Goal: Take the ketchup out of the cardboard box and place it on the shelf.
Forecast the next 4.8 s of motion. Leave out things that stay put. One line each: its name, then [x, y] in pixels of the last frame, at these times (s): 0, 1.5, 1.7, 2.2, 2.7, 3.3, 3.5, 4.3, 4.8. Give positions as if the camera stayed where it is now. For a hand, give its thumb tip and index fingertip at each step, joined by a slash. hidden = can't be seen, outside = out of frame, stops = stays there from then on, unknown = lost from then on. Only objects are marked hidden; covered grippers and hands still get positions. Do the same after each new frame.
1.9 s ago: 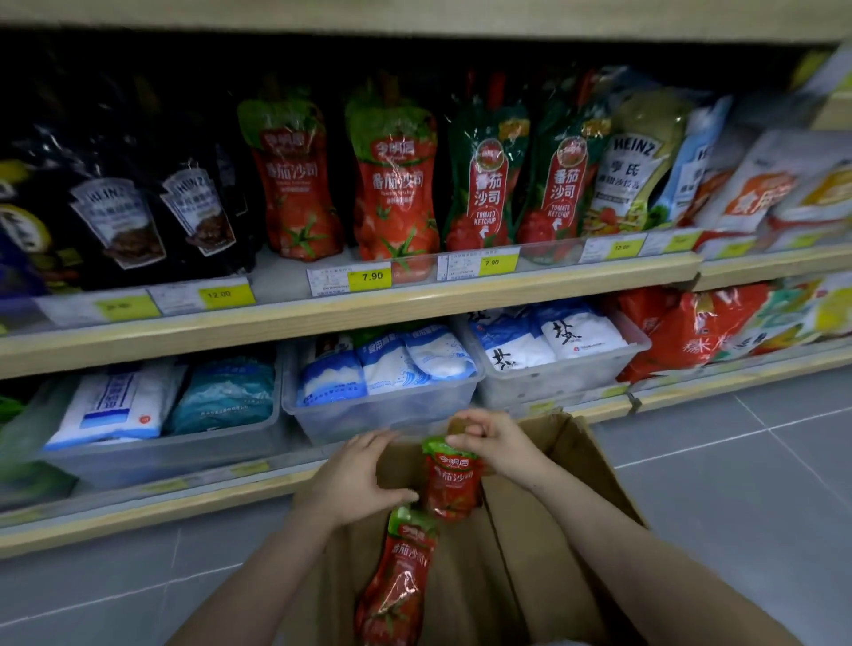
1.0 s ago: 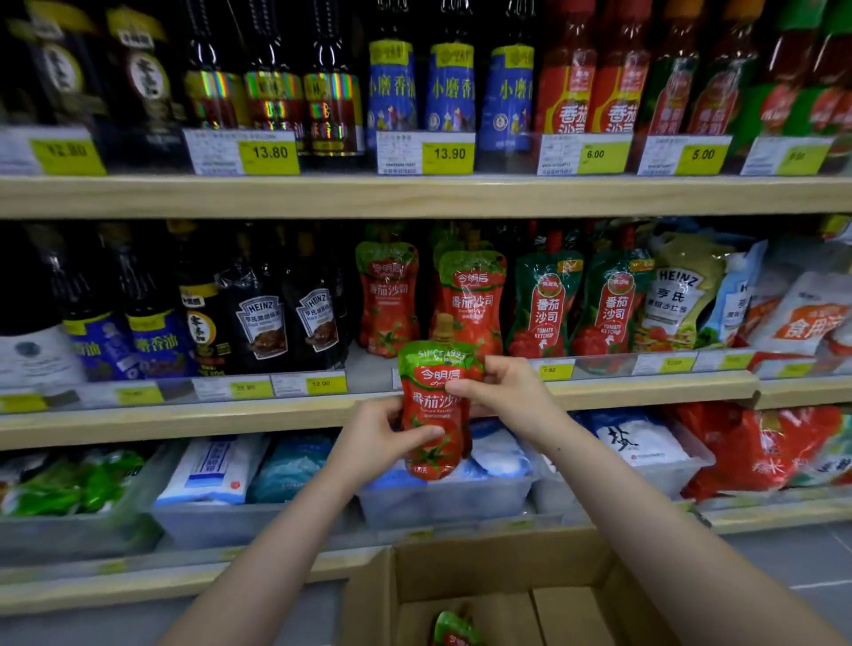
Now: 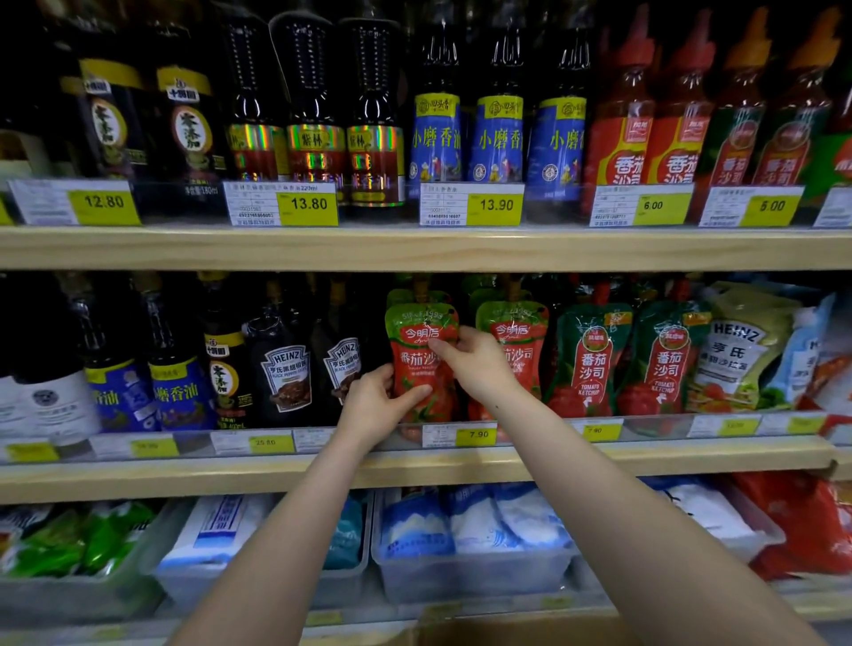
red ketchup pouch with green top: [422, 362] [426, 353] [426, 347] [415, 343] stops
left hand: [430, 385]/[418, 372] [361, 448]/[378, 416] [358, 451]/[378, 416] [363, 459]/[378, 421] outside/[449, 593] outside/[460, 642] outside/[460, 643] outside/[458, 644] outside/[456, 637]
right hand: [430, 335]/[434, 339] [425, 413]/[409, 386] [421, 406]/[409, 385] [426, 409]/[408, 389] outside/[491, 611] outside outside outside outside

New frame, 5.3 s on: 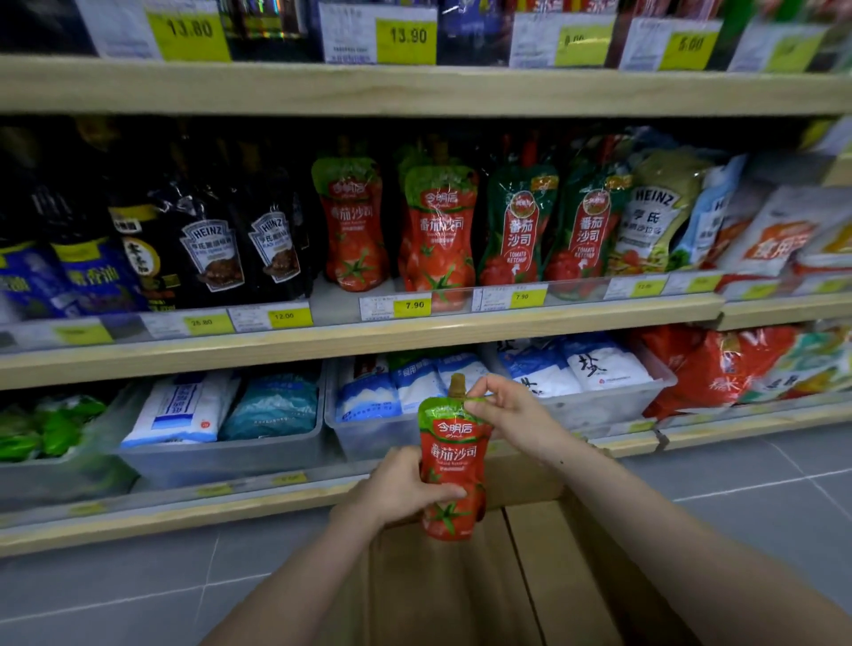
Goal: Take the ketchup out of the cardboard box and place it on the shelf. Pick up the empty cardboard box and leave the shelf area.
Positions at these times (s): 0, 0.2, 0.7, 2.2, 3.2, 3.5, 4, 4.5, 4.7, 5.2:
red ketchup pouch with green top: [453, 466] [451, 449] [464, 430] [353, 234] stops
open brown cardboard box: [506, 566] [506, 566] [506, 566] [506, 566] [506, 566] [506, 566] [506, 566] [529, 618] stops
left hand: [469, 495]/[457, 466] [467, 477]/[454, 450] [465, 486]/[455, 443] [358, 275]/[350, 257] [565, 345]/[565, 305] [631, 408]/[622, 365] outside/[412, 600] [398, 644]/[372, 602] [391, 625]/[366, 584] [350, 617]/[344, 562]
right hand: [465, 404]/[476, 405] [462, 383]/[472, 388] [450, 366]/[463, 373] [355, 229]/[360, 235] [624, 383]/[633, 346] [707, 441]/[701, 397] [706, 600]/[686, 536] [672, 580]/[661, 542] [672, 575]/[658, 537] [692, 556]/[674, 513]

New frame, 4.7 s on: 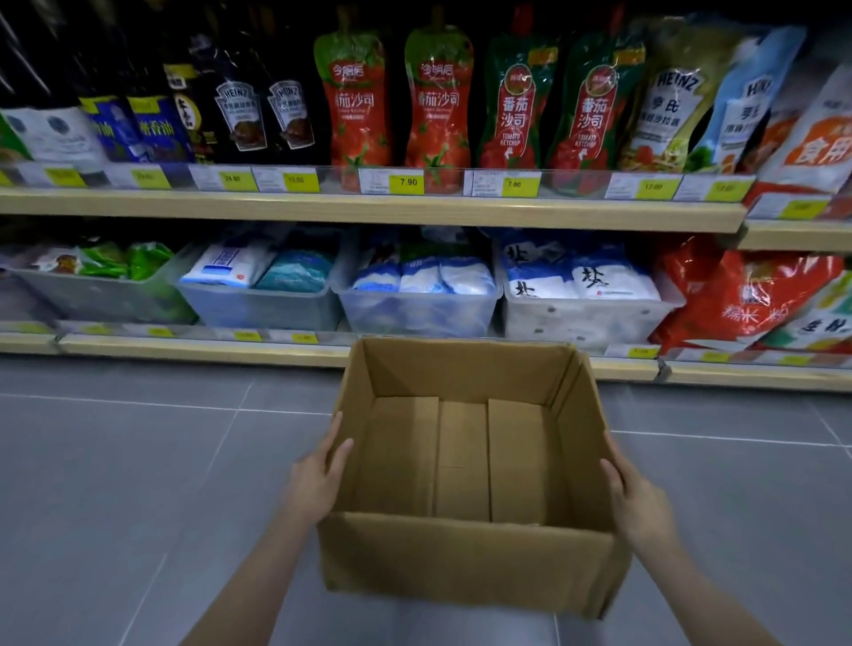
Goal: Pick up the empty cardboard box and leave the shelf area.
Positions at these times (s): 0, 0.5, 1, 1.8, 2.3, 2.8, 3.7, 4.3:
open brown cardboard box: [471, 473] [466, 470] [441, 373] hidden hidden hidden hidden hidden
left hand: [347, 435]/[337, 408] [315, 418]/[319, 383] outside unknown
right hand: [605, 457]/[606, 429] [623, 438]/[622, 404] outside unknown

